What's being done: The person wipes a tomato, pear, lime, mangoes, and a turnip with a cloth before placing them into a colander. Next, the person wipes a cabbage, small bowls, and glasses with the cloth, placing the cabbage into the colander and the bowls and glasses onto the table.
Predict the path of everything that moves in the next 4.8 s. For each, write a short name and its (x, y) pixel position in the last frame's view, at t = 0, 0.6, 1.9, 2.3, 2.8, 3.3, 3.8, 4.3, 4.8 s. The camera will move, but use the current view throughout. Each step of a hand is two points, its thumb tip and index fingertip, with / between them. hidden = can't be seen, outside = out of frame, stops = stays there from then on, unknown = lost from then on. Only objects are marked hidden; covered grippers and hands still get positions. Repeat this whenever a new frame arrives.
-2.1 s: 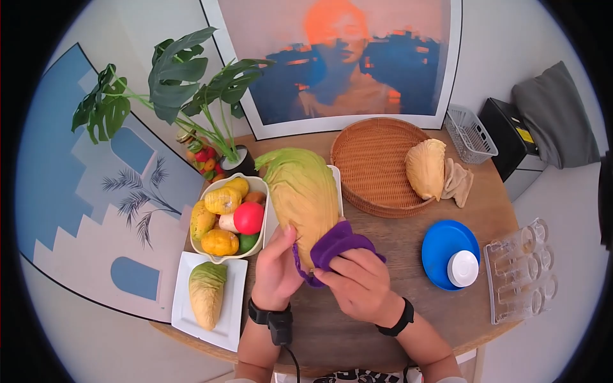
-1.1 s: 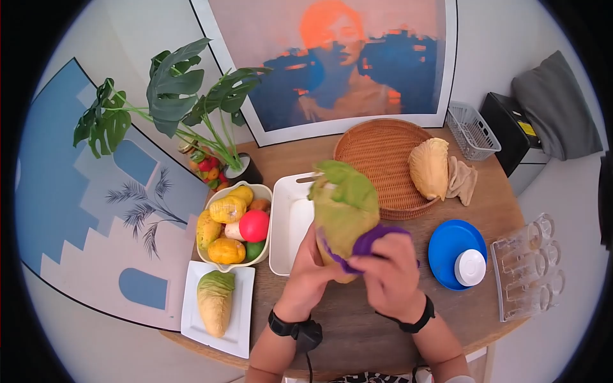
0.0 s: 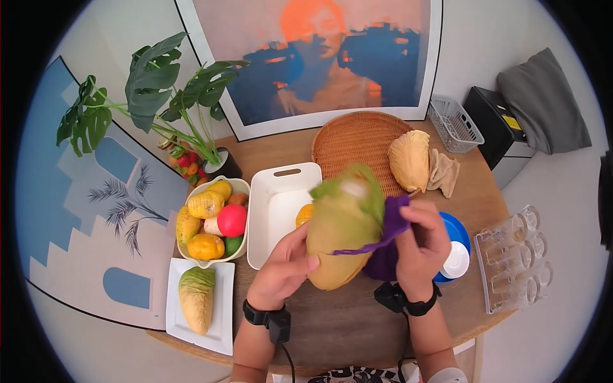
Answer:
napa cabbage: (344, 230) (320, 206) (361, 226) (324, 198) (354, 219) (309, 198) (303, 220) (135, 283) (169, 287)
purple cloth: (386, 239) (347, 246) (391, 240) (342, 245) (369, 238) (329, 244) (335, 278) (368, 277) (370, 273)
left hand: (318, 260)/(328, 219) (319, 247)/(308, 204) (341, 281)/(329, 207) (308, 243)/(294, 199) (346, 263)/(325, 204) (289, 224)/(294, 202) (290, 264)/(280, 227) (152, 313)/(120, 286) (183, 314)/(160, 288)
right hand: (398, 220)/(406, 208) (350, 240)/(346, 232) (397, 222)/(402, 215) (322, 289)/(309, 282) (376, 232)/(372, 225) (326, 282)/(313, 271) (343, 290)/(326, 292) (407, 249)/(410, 241) (404, 255)/(402, 242)

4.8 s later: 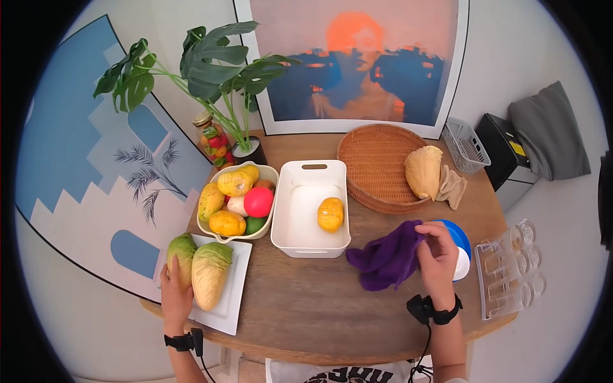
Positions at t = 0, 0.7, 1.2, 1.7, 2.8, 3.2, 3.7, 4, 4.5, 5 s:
purple cloth: (388, 256) (377, 259) (402, 226) (400, 213) (394, 221) (372, 229) (393, 213) (400, 216) (369, 210) (391, 208)
yellow mango: (330, 214) (335, 211) (345, 201) (392, 253) (371, 235) (372, 231) (374, 225) (380, 244) (391, 245) (402, 245)
left hand: (190, 287)/(173, 257) (339, 224)/(329, 194) (351, 223)/(339, 191) (391, 281)/(383, 229) (363, 240)/(363, 212) (376, 266)/(376, 233) (370, 233)/(360, 197) (381, 249)/(376, 215) (356, 228)/(366, 208) (395, 274)/(391, 226)
right hand: (418, 242)/(418, 229) (382, 276)/(388, 247) (405, 239)/(406, 220) (417, 232)/(413, 205) (402, 245)/(401, 219) (366, 244)/(369, 222) (420, 227)/(407, 201) (413, 235)/(406, 210) (345, 265)/(359, 231) (435, 208)/(410, 202)

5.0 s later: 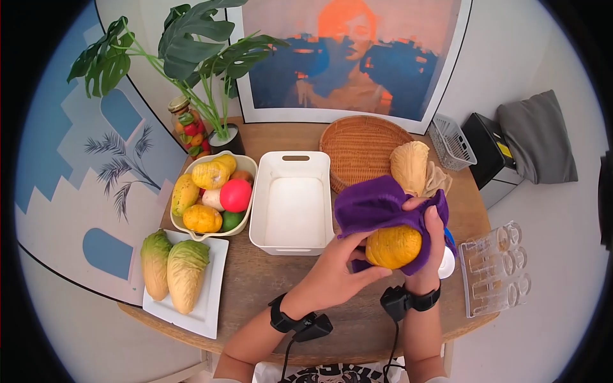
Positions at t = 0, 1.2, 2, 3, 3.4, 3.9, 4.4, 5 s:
purple cloth: (385, 209) (381, 216) (380, 220) (475, 254) (493, 282) (486, 270) (400, 211) (410, 207)
yellow mango: (393, 246) (360, 239) (350, 232) (244, 160) stops
small white bowl: (445, 262) (445, 262) (445, 262) (445, 262) (447, 260) (441, 244) (426, 235) (395, 215)
left hand: (386, 277)/(382, 226) (374, 253)/(368, 215) (358, 251)/(356, 216) (300, 177)/(312, 161) (442, 257)/(435, 243) (436, 240)/(428, 239) (392, 228)/(388, 220) (387, 229)/(383, 205)
right hand: (433, 210)/(406, 202) (390, 234)/(393, 208) (416, 237)/(397, 210) (511, 265)/(502, 241) (521, 300)/(520, 279) (516, 288)/(513, 266) (404, 238)/(408, 200) (420, 193)/(417, 189)

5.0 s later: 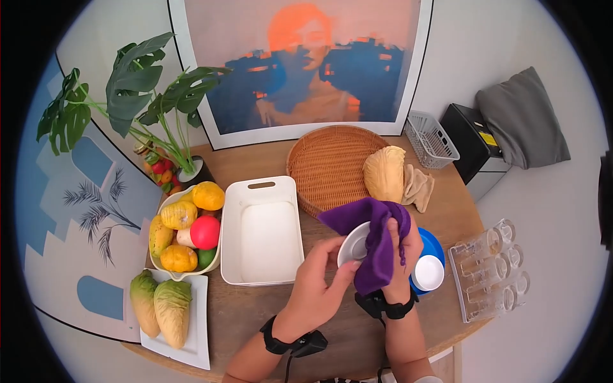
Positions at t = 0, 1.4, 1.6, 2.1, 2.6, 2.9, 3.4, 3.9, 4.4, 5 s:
purple cloth: (375, 235) (366, 247) (362, 242) (319, 271) (355, 233) (319, 264) (360, 241) (330, 240) (366, 241) (532, 279)
small white bowl: (358, 247) (345, 252) (338, 242) (334, 241) (329, 240) (333, 238) (338, 236) (316, 258) (332, 248) (407, 245)
left hand: (350, 262)/(344, 237) (329, 263)/(325, 244) (335, 260)/(328, 240) (303, 292)/(302, 284) (326, 256)/(322, 241) (308, 281)/(302, 276) (331, 263)/(334, 239) (307, 269)/(300, 271) (326, 262)/(320, 276) (407, 245)/(395, 260)
right hand: (384, 219)/(382, 212) (364, 237)/(368, 228) (360, 232)/(366, 219) (331, 275)/(341, 263) (345, 239)/(355, 216) (332, 271)/(337, 257) (361, 230)/(363, 214) (345, 254)/(345, 234) (359, 243)/(370, 224) (544, 277)/(534, 257)

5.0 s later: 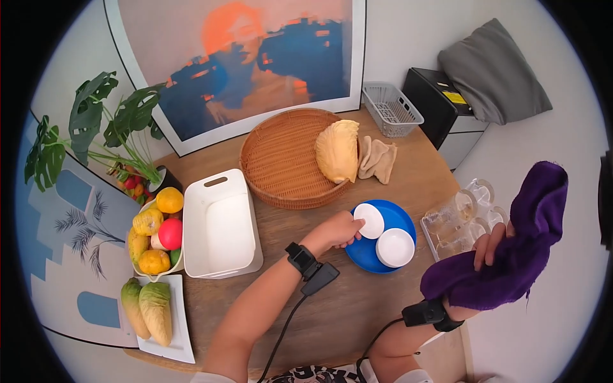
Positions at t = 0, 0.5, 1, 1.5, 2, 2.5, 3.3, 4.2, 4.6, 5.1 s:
purple cloth: (512, 249) (509, 236) (492, 217) (323, 209) (275, 239) (281, 208) (277, 207) (271, 218) (285, 203) (274, 207)
small white bowl: (395, 247) (395, 247) (388, 244) (295, 225) (273, 222) (249, 218) (244, 219) (246, 230) (255, 218) (244, 211)
left hand: (366, 220)/(356, 238) (390, 238)/(366, 240) (378, 238)/(365, 243) (281, 221)/(277, 232) (262, 249)/(256, 249) (259, 227)/(263, 208) (255, 234)/(253, 228) (247, 244)/(247, 234) (255, 234)/(253, 230) (247, 224)/(248, 219)
right hand: (529, 246)/(512, 221) (516, 248)/(506, 220) (487, 241)/(499, 231) (316, 216)/(333, 185) (279, 245)/(278, 224) (270, 216)/(282, 193) (270, 210)/(274, 194) (266, 220)/(272, 199) (281, 210)/(288, 186) (266, 210)/(270, 187)

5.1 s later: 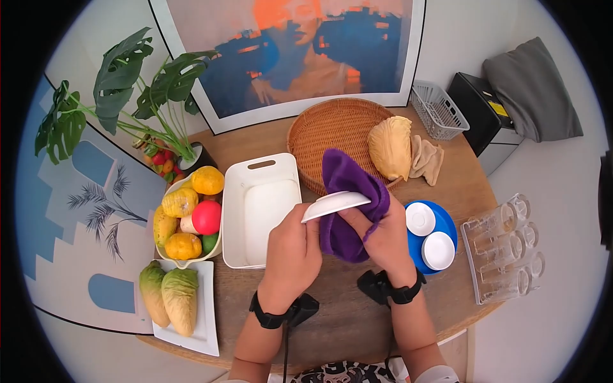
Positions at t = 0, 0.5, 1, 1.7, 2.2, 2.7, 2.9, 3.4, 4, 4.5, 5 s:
purple cloth: (351, 201) (337, 202) (327, 216) (505, 201) (480, 196) (392, 205) (387, 218) (412, 216) (441, 204) (430, 203) (491, 205)
small white bowl: (335, 205) (309, 212) (382, 211) (426, 210) (435, 226) stops
left hand: (317, 217)/(317, 211) (314, 220)/(312, 210) (310, 244)/(315, 236) (410, 205)/(401, 204) (410, 221)/(401, 201) (363, 191)/(363, 183) (354, 189)/(353, 185) (412, 203)/(418, 190) (407, 245)/(406, 222) (416, 220)/(427, 218) (428, 239)/(418, 231)
right hand: (344, 204)/(348, 179) (348, 216)/(351, 195) (342, 225)/(340, 213) (523, 196)/(518, 191) (489, 186)/(489, 175) (406, 201)/(405, 180) (379, 239)/(383, 193) (403, 222)/(405, 202) (455, 204)/(448, 192) (421, 225)/(440, 198) (489, 207)/(491, 199)

